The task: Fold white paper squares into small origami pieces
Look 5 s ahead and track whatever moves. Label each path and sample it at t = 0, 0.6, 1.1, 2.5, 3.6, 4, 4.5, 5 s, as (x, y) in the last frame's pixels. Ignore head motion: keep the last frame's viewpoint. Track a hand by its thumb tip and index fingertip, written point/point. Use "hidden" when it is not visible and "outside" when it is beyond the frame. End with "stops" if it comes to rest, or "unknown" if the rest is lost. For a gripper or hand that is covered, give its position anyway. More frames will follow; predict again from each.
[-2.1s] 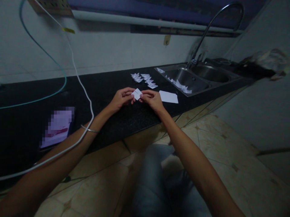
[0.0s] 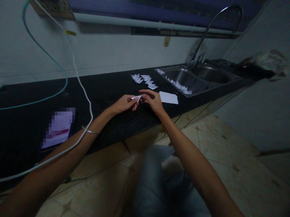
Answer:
left hand: (142, 98)/(138, 106) (138, 95)/(137, 107) (142, 103)/(137, 108) (133, 86)/(140, 104) (136, 86)/(141, 105) (138, 90)/(138, 107) (137, 90)/(138, 106) (144, 98)/(138, 110)
right hand: (141, 94)/(139, 93) (139, 96)/(140, 100) (138, 96)/(140, 104) (138, 99)/(134, 98) (137, 99)/(137, 101) (136, 100)/(135, 103) (137, 98)/(136, 101) (138, 102)/(136, 102)

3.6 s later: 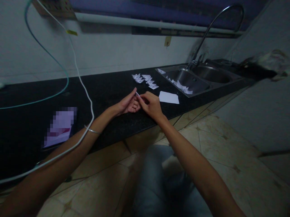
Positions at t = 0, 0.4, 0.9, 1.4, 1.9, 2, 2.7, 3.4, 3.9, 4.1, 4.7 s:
small white origami boat: (138, 95) (137, 96) (137, 99) (140, 101) (137, 99) (137, 100) (139, 99) (140, 99) (139, 102) (139, 102) (137, 105)
left hand: (137, 86)/(141, 104) (139, 90)/(139, 106) (138, 89)/(139, 106) (145, 98)/(139, 109) (145, 102)/(139, 109) (145, 104)/(140, 111) (145, 99)/(140, 107) (145, 104)/(139, 108) (145, 99)/(140, 105) (143, 98)/(140, 105) (142, 100)/(138, 102)
right hand: (138, 98)/(138, 101) (137, 100)/(136, 102) (138, 98)/(137, 101) (139, 102)/(137, 101) (140, 99)/(138, 99) (139, 99)/(139, 100) (140, 95)/(141, 98) (140, 95)/(142, 101) (139, 97)/(140, 103) (139, 98)/(141, 103) (138, 100)/(142, 106)

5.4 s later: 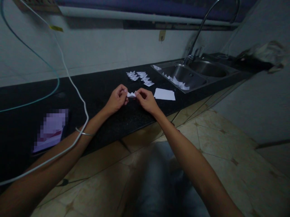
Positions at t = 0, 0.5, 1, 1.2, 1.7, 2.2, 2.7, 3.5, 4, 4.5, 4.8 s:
small white origami boat: (131, 95) (129, 95) (128, 92) (128, 93) (129, 94) (129, 95) (128, 95) (132, 97) (136, 89) (134, 83) (134, 82)
left hand: (131, 89)/(127, 93) (127, 86)/(125, 91) (132, 90)/(130, 100) (133, 91)/(129, 100) (131, 88)/(128, 101) (131, 90)/(130, 94) (135, 94)/(134, 97) (136, 98)/(136, 97) (137, 99)/(135, 95) (136, 100)/(136, 99) (136, 101)/(136, 100)
right hand: (134, 92)/(135, 97) (132, 96)/(134, 100) (132, 96)/(134, 101) (131, 97)/(133, 102) (131, 98)/(133, 102) (132, 99)/(130, 96) (134, 98)/(132, 98) (134, 98)/(134, 98) (141, 90)/(138, 88) (137, 82)/(136, 84) (138, 82)/(137, 83)

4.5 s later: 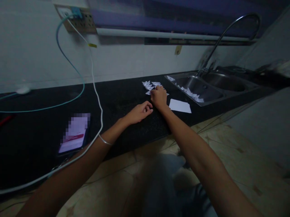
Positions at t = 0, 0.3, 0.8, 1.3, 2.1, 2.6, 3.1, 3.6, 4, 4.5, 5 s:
white paper sheet: hidden hidden hidden hidden hidden hidden hidden (179, 104) (178, 104) (178, 103) (183, 79)
right hand: (153, 93)/(151, 94) (153, 92)/(152, 93) (153, 91)/(152, 91) (153, 90)/(151, 91) (166, 101)/(163, 100) (164, 101)/(162, 98) (164, 101)/(162, 96) (177, 108)/(176, 98) (181, 109)/(178, 107) (185, 108)/(183, 109) (187, 80)/(186, 78)

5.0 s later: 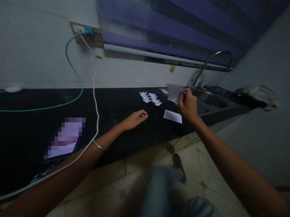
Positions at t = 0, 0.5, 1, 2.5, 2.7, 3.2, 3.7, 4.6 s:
white paper sheet: (176, 94) (149, 112) (148, 122) (145, 117) stops
left hand: (148, 117)/(147, 118) (133, 98)/(138, 111) (149, 116)/(147, 122) (148, 116)/(149, 116) (148, 115)/(149, 115) (148, 116)/(147, 119) stops
right hand: (179, 95)/(178, 93) (154, 114)/(155, 115) (150, 118)/(149, 116) (149, 115)/(152, 120) (149, 115)/(152, 120) (149, 115)/(151, 119) (149, 116)/(150, 120) (163, 115)/(166, 110)

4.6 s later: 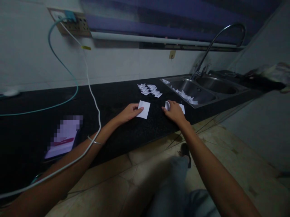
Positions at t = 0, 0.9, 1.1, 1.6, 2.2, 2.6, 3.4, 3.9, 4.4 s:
left hand: (146, 109)/(144, 113) (146, 106)/(145, 108) (145, 105)/(145, 108) (146, 106)/(145, 111) (146, 107)/(139, 115) (145, 107)/(141, 115) (142, 105)/(141, 105) (140, 107)/(140, 105) (141, 98)/(144, 109)
right hand: (164, 107)/(166, 101) (143, 107)/(143, 110) (143, 105)/(145, 110) (146, 105)/(149, 110) (146, 105)/(149, 109) (146, 104)/(150, 109) (146, 105)/(149, 110) (147, 105)/(146, 106) (148, 106)/(144, 105)

